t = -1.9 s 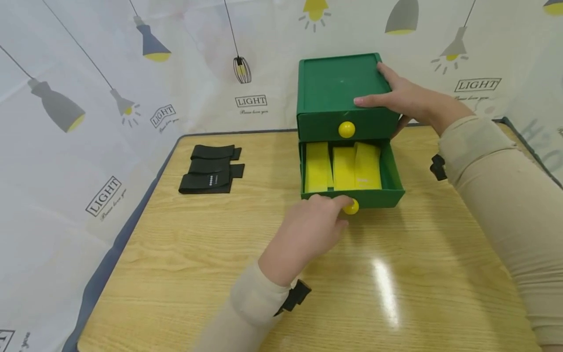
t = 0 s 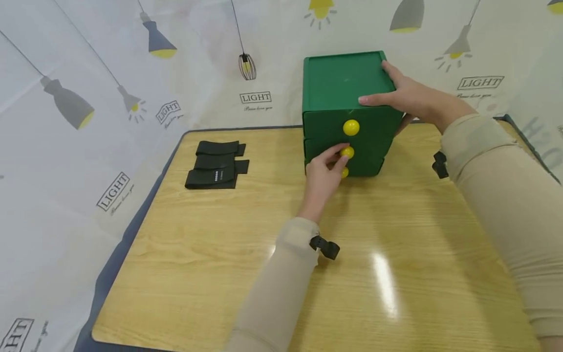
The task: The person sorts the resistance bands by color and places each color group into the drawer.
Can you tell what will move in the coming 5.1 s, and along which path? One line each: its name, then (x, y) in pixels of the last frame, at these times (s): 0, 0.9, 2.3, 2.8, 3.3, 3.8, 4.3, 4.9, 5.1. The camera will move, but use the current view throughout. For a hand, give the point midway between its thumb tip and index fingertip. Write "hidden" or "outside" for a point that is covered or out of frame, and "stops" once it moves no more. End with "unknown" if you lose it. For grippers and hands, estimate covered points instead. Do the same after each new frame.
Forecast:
green drawer with yellow knob: (348, 169) (345, 169) (348, 188) (351, 190) stops
left hand: (345, 152) (341, 169) (346, 208) (350, 212) (351, 218) (351, 221) (306, 196) (206, 159) (191, 159)

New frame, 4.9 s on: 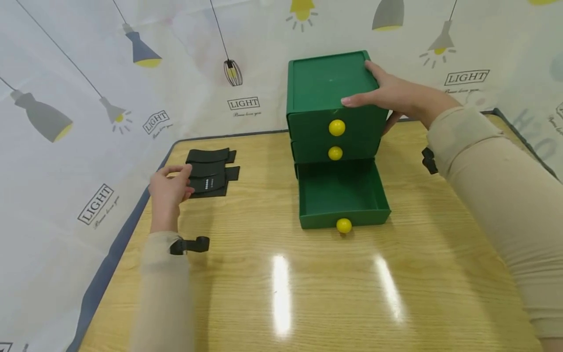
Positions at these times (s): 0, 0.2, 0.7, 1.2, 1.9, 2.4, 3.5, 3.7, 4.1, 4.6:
black resistance band with white print: (206, 186) (206, 186) (201, 186) (202, 187) (201, 191) (203, 182) (260, 178) (276, 188) (299, 205) (313, 198)
left hand: (193, 166) (178, 166) (183, 182) (187, 190) (187, 190) (187, 174) (251, 161) (266, 164) (298, 179) (312, 174)

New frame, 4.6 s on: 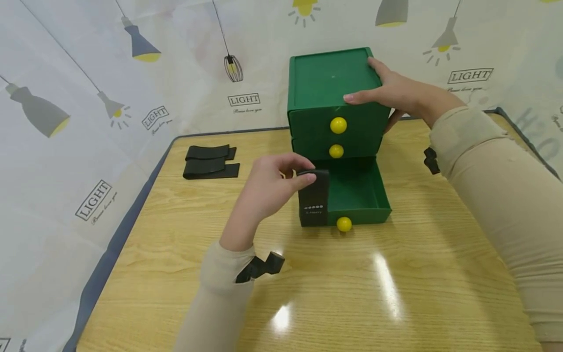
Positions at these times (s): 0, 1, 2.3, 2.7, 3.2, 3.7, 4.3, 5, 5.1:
left hand: (313, 173) (312, 168) (313, 174) (310, 170) (292, 164) (253, 153) (198, 154) (188, 170) (191, 171)

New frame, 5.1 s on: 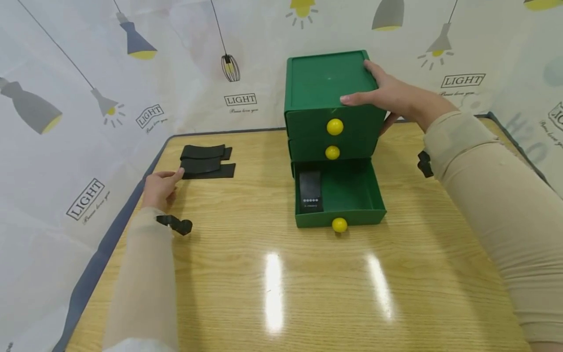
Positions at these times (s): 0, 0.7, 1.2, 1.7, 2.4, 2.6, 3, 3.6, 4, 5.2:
plain black resistance band: (207, 169) (207, 169) (206, 173) (198, 177) stops

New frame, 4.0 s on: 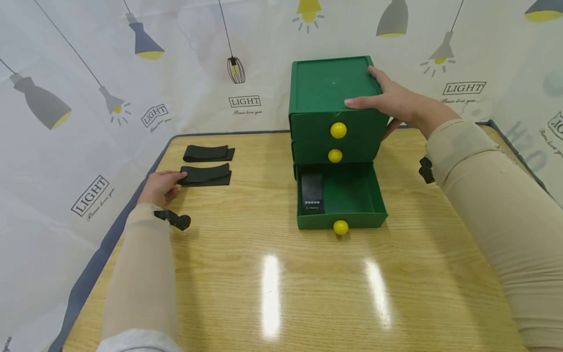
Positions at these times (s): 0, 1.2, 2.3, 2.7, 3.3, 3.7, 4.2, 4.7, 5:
plain black resistance band: (206, 175) (206, 176) (206, 176) (206, 176) (205, 176) (206, 176) (204, 175) (192, 162) (189, 151)
left hand: (190, 172) (191, 172) (191, 172) (191, 173) (189, 173) (189, 173) (188, 167) (184, 143) (186, 132)

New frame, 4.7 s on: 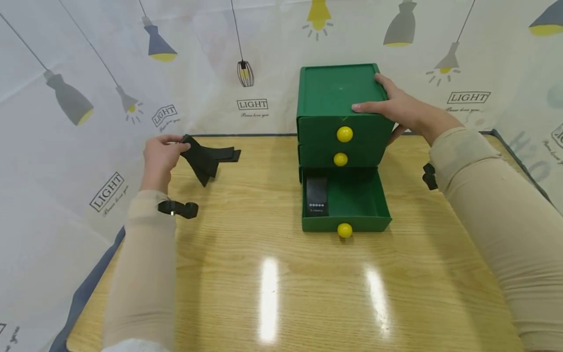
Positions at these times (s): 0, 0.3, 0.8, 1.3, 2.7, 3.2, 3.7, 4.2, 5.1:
plain black resistance band: (201, 161) (198, 151) (224, 147) (259, 156) (354, 198) (348, 191) (347, 194) stops
left hand: (193, 143) (196, 133) (221, 126) (258, 135) (360, 175) (353, 165) (348, 167) (346, 174) (339, 179)

